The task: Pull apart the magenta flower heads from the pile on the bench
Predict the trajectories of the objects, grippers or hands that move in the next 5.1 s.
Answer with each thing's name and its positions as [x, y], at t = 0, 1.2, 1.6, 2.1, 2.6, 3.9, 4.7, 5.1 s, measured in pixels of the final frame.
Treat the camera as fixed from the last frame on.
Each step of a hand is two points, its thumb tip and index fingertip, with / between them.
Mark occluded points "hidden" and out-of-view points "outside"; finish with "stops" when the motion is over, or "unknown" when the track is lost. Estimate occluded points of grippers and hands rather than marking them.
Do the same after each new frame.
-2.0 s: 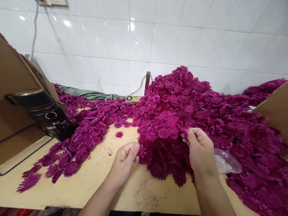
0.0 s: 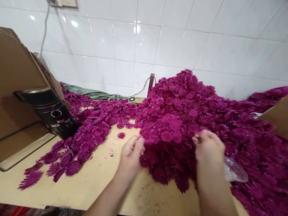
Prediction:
stack of magenta flower heads: [145, 145] [154, 147] [195, 134] hidden hidden hidden hidden hidden
left hand: [146, 139]/[143, 152] [159, 148]/[156, 142] [155, 138]/[152, 134] [129, 124]/[132, 123] [122, 122]/[123, 122] [157, 169]/[165, 170] [157, 142]/[172, 145] [167, 150]/[168, 139]
right hand: [199, 129]/[203, 135] [156, 152]/[157, 148] [195, 134]/[199, 134] [196, 143]/[191, 139] [176, 153]/[171, 150] [229, 169]/[227, 168] [164, 150]/[159, 150] [163, 132]/[161, 126]

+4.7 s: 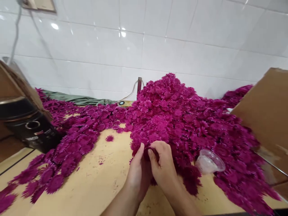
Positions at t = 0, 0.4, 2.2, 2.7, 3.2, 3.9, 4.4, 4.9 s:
left hand: [145, 143]/[159, 144] [153, 150]/[155, 139] unknown
right hand: [151, 150]/[147, 151] [149, 133]/[148, 127] [152, 129]/[136, 119] [166, 123]/[148, 118] [176, 113]/[158, 107] [187, 119]/[160, 109] [187, 134]/[160, 121] [184, 129]/[159, 119]

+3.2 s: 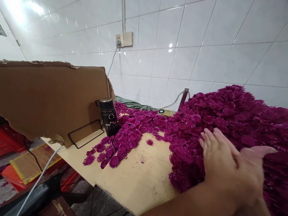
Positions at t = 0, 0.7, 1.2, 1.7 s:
left hand: [254, 146]/[217, 133] [265, 167]/[228, 139] [228, 142]/[205, 129] [233, 148]/[210, 133]
right hand: [255, 142]/[217, 126] [281, 157]/[222, 129] [280, 179]/[220, 144] [270, 170]/[216, 141]

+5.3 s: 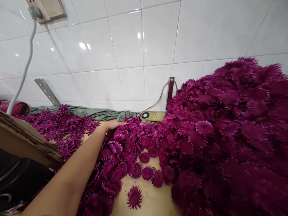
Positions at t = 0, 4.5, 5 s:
left hand: [128, 123]/[124, 128] [147, 143]/[142, 136] unknown

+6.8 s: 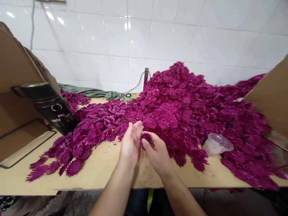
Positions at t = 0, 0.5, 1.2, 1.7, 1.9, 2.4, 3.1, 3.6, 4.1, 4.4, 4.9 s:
stack of magenta flower heads: [146, 140] [152, 137] [142, 139] [142, 141] [144, 142] [150, 143] [149, 140] [147, 140] [142, 136] stops
left hand: [130, 122]/[140, 120] [155, 140]/[154, 134] [143, 130]/[141, 138] [141, 136]/[141, 147] [147, 140]/[143, 150] [154, 141]/[154, 142] [150, 135]/[148, 145] [153, 140]/[149, 143] [143, 128]/[142, 138] [154, 139]/[151, 139] [146, 131]/[143, 141]
right hand: [142, 140]/[139, 135] [155, 129]/[154, 139] [147, 141]/[140, 132] [144, 141]/[143, 146] [147, 139]/[145, 145] [178, 108]/[179, 103] [150, 134]/[148, 139] [165, 111]/[165, 115] [142, 136]/[140, 135] [153, 122]/[152, 127] [146, 130]/[144, 129]

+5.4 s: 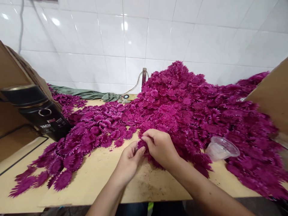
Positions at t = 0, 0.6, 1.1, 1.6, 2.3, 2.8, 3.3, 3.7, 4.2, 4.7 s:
stack of magenta flower heads: [142, 145] [140, 145] [138, 144] [133, 143] [142, 144] [133, 138] [141, 140] [139, 141] [135, 143] [139, 134]
magenta flower head: hidden hidden [143, 134] [170, 104] hidden hidden hidden hidden hidden hidden
left hand: [151, 146]/[149, 150] [142, 138]/[137, 153] [145, 141]/[145, 147] [140, 145]/[140, 148] [145, 143]/[149, 140] [138, 138]/[139, 137] [145, 142]/[146, 137] unknown
right hand: [144, 138]/[141, 142] [141, 141]/[139, 140] [146, 131]/[146, 135] [168, 104]/[171, 99] [147, 135]/[146, 138] [138, 129]/[141, 133] [144, 129]/[148, 139] [163, 98]/[159, 105] [155, 119]/[161, 128] [152, 122]/[156, 134]

